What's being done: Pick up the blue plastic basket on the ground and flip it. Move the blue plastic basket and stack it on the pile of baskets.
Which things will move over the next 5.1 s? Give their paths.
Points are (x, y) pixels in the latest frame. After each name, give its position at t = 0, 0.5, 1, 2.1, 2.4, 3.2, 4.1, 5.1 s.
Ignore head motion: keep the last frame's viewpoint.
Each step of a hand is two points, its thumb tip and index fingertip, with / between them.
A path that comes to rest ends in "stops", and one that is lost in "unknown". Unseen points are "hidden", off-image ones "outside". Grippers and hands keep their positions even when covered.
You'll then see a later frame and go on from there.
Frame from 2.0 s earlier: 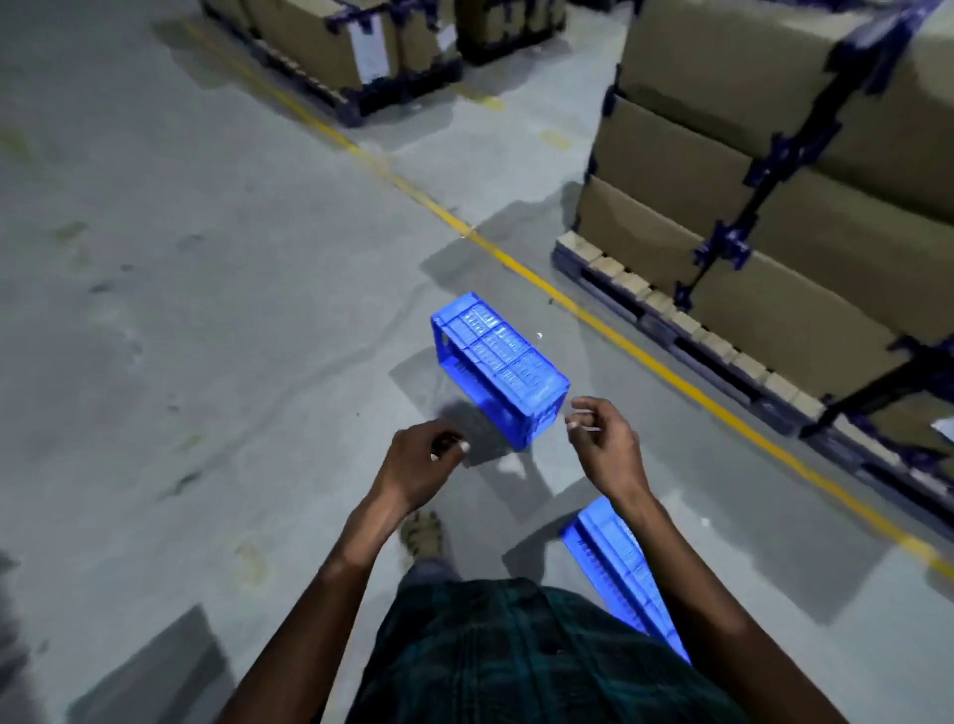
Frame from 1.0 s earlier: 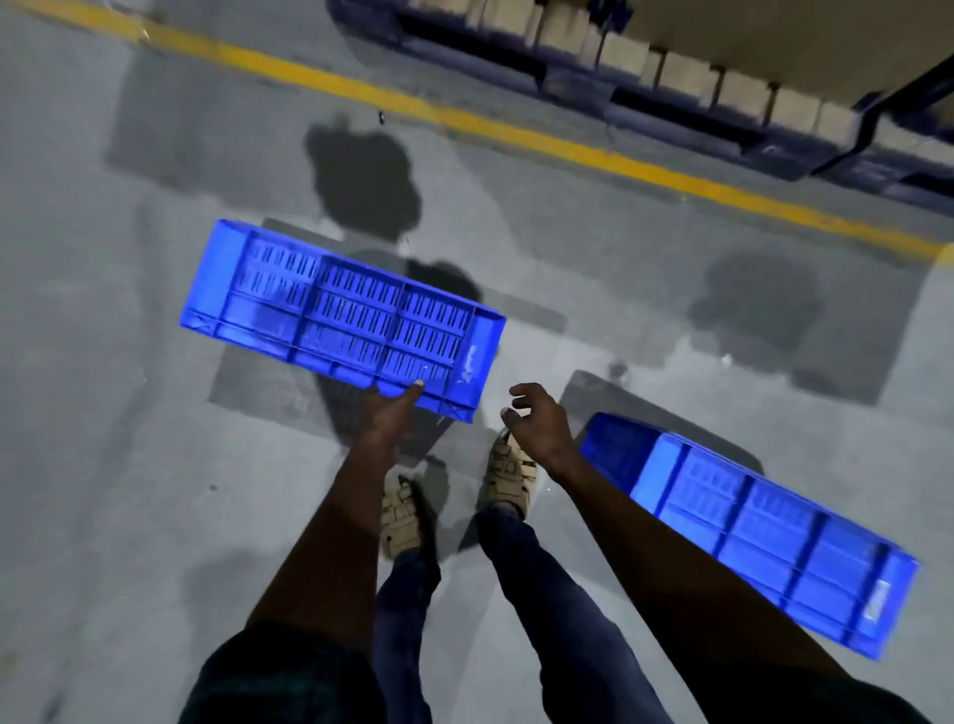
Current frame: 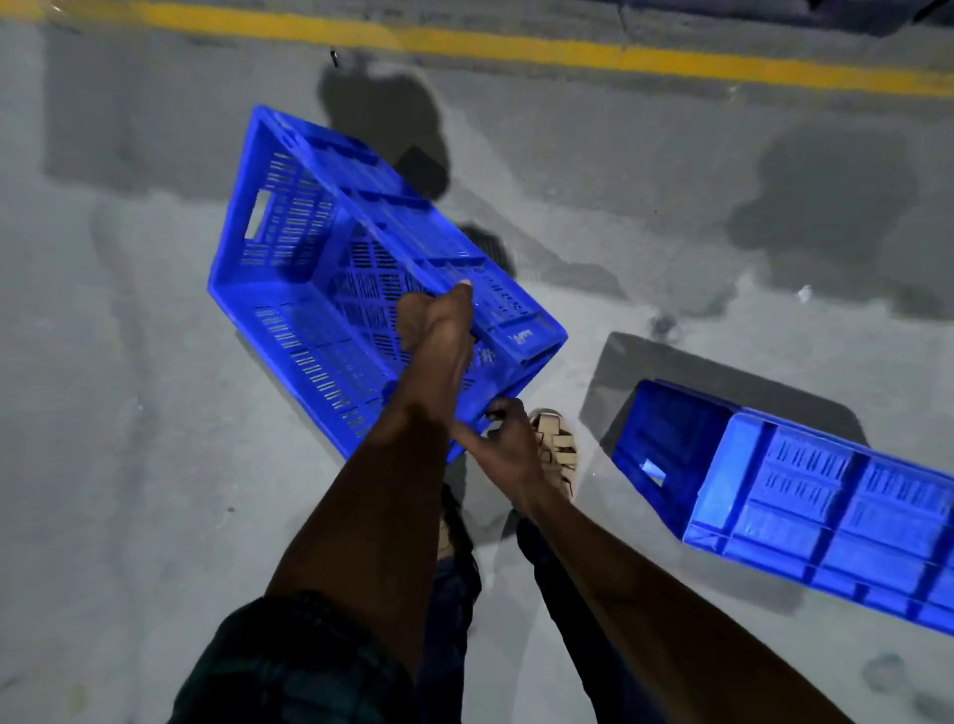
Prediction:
blue plastic basket: (380, 284) (393, 298) (512, 313) hidden outside hidden hidden hidden
left hand: (470, 276)/(450, 309) (465, 238)/(448, 250) (369, 199)/(414, 239) outside unknown
right hand: (451, 421)/(482, 418) (507, 354)/(524, 363) (577, 346)/(620, 356) unknown

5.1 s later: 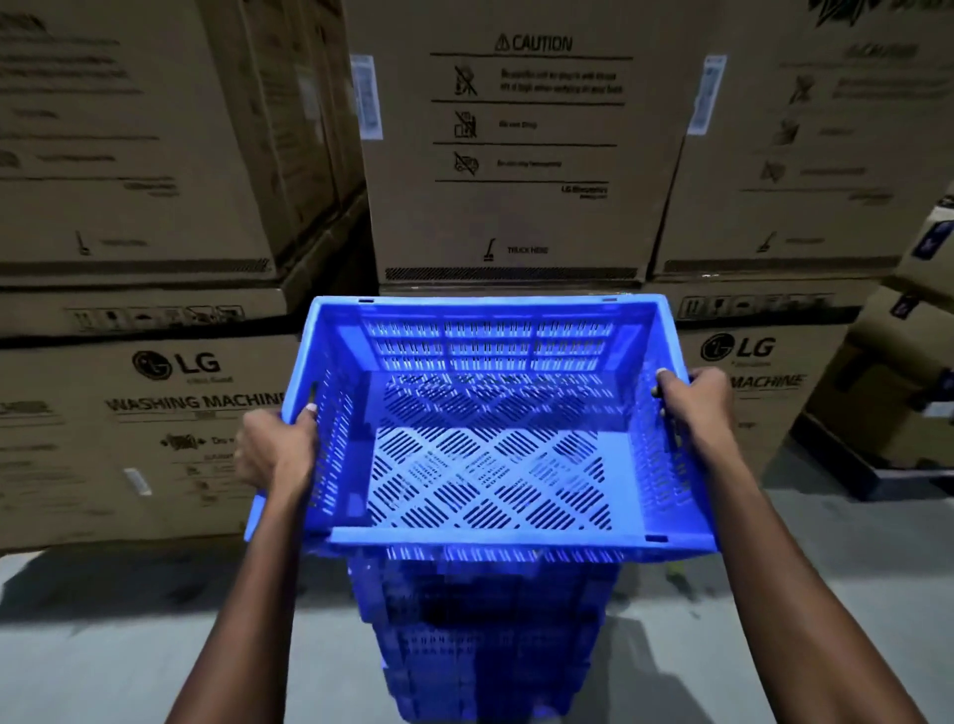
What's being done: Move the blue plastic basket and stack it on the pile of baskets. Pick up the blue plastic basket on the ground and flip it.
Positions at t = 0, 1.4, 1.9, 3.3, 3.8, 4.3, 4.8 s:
blue plastic basket: (484, 433) (490, 399) (488, 398) (499, 390) (533, 409) (533, 409) hidden
left hand: (310, 405)/(296, 429) (350, 359)/(335, 365) (366, 358)/(345, 355) (507, 412)/(498, 401) (498, 513)/(479, 488) outside unknown
right hand: (660, 372)/(654, 395) (621, 346)/(624, 356) (607, 362)/(623, 362) (587, 421)/(574, 405) (557, 498)/(569, 440) outside outside

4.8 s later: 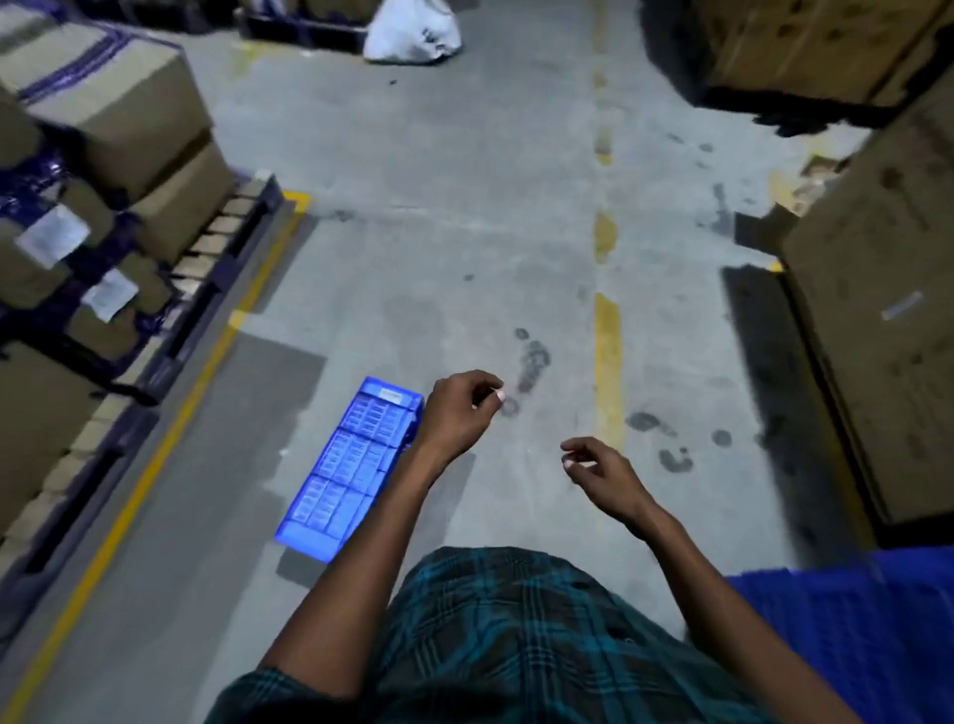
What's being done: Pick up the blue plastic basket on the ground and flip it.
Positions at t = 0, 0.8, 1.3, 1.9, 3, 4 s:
blue plastic basket: (350, 469) (350, 469) (350, 469) (341, 454) (352, 468) (339, 435)
left hand: (500, 394)/(500, 389) (337, 440)/(329, 447) (371, 514)/(322, 524) (323, 531)/(286, 517) (270, 532)/(278, 544) (168, 480)/(172, 513)
right hand: (569, 463)/(562, 452) (409, 387)/(407, 384) (420, 437)/(431, 416) (397, 411)/(405, 398) (392, 403)/(389, 396) (407, 326)/(414, 293)

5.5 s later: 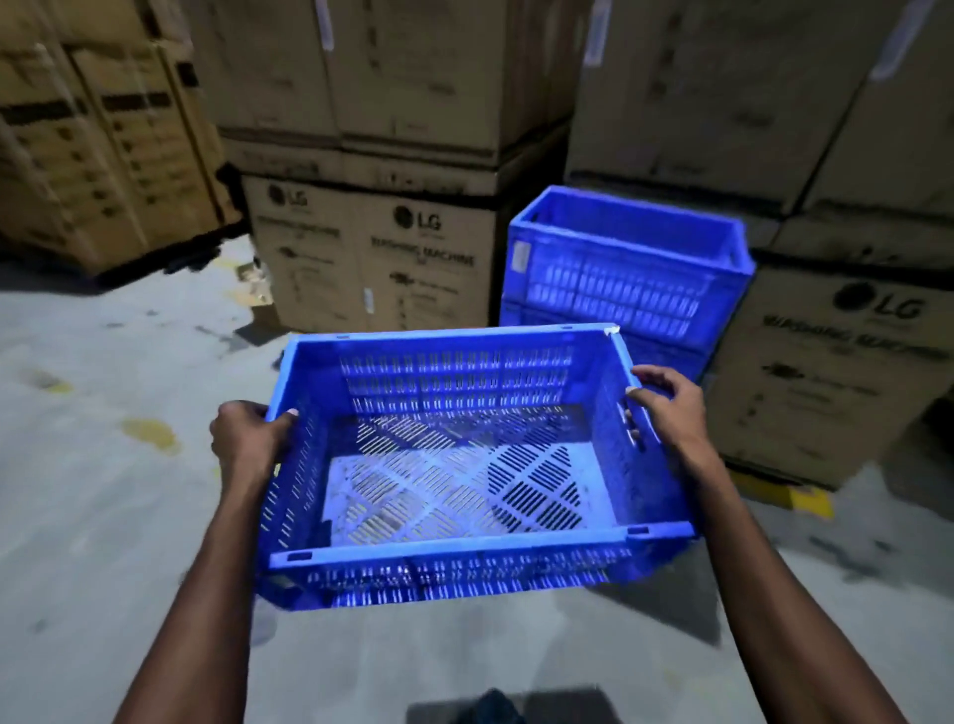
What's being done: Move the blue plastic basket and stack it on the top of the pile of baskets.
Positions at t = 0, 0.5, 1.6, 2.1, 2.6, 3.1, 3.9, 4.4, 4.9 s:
blue plastic basket: (470, 466) (561, 296) (639, 171) (638, 196) (637, 205) (639, 202) (641, 177) stops
left hand: (299, 405)/(291, 420) (398, 212)/(387, 225) (526, 87)/(525, 92) (548, 111)/(544, 122) (559, 118)/(554, 122) (562, 124)/(554, 115) (645, 163)/(646, 140) (611, 193)/(620, 148) (576, 252)/(550, 220)
right hand: (632, 387)/(635, 369) (760, 195)/(762, 175) (807, 88)/(807, 78) (780, 127)/(780, 121) (770, 127)/(769, 130) (761, 137)/(761, 139) (664, 157)/(692, 148) (663, 218)/(709, 184) (640, 263)/(682, 263)

